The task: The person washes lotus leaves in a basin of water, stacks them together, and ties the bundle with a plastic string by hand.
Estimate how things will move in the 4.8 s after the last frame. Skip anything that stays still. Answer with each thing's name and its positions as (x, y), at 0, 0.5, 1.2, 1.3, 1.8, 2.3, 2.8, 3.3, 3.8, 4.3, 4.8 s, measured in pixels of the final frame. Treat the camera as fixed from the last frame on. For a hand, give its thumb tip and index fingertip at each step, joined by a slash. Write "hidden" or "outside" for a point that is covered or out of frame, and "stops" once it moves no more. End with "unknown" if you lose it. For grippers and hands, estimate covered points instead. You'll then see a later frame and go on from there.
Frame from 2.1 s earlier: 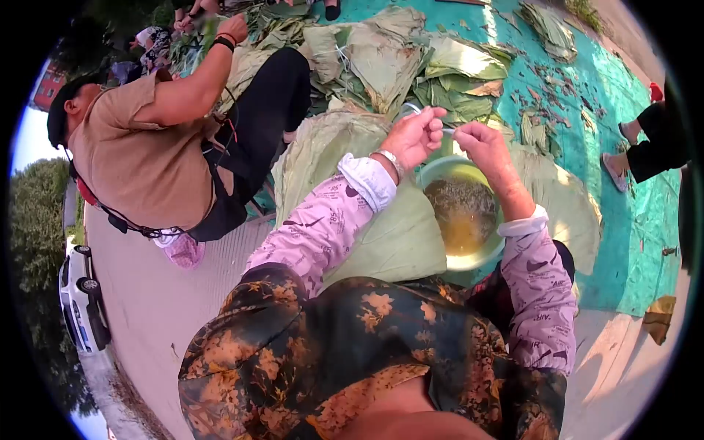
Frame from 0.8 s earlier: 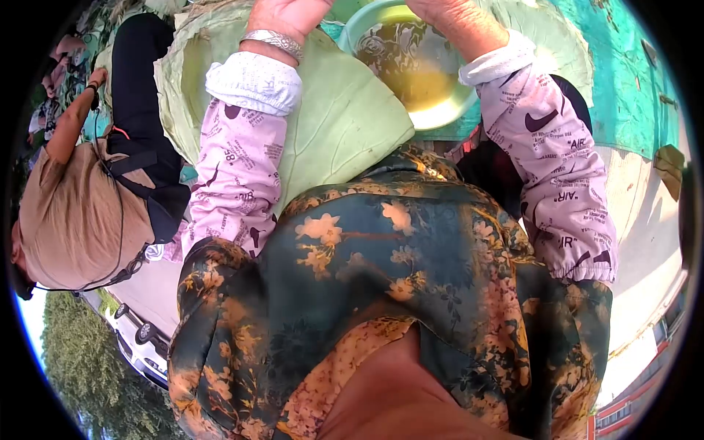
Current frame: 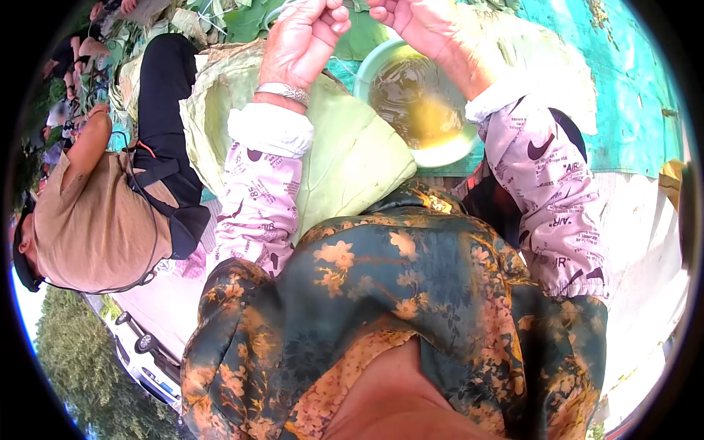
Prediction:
white plastic string: (275, 13) outside outside outside outside outside outside outside outside outside outside
left hand: outside outside outside outside (357, 6)/(359, 2) outside (365, 9)/(365, 9) (347, 2)/(350, 4) (353, 4)/(348, 1) (352, 3)/outside (350, 4)/outside
right hand: outside outside outside outside outside outside outside (362, 4)/(356, 3) (362, 2)/(365, 6) outside/(360, 2) outside/(366, 7)

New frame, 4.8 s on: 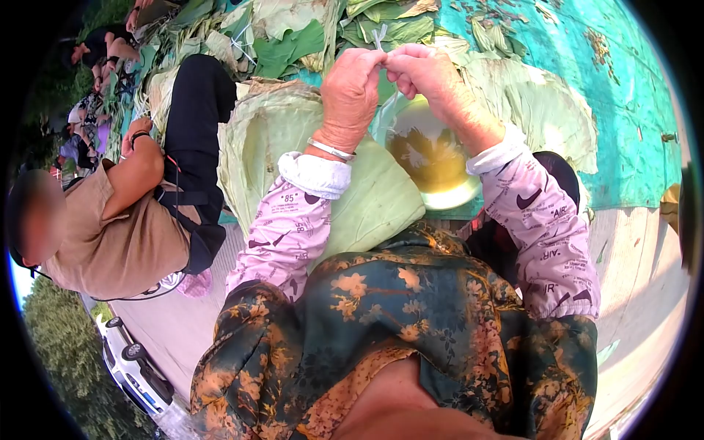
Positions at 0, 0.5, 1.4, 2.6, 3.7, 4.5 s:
white plastic string: (381, 45) (384, 59) (384, 69) (385, 66) (393, 61) (371, 49)
left hand: (377, 65)/(382, 56) (380, 70)/(383, 62) (383, 73)/(382, 73) (379, 70)/(376, 66) (376, 70)/(376, 70) (356, 55)/(357, 58)
right hand: (391, 62)/(390, 69) (393, 68)/(393, 72) (393, 68)/(391, 64) (392, 65)/(392, 74) (414, 54)/(407, 43) (398, 56)/(397, 41)

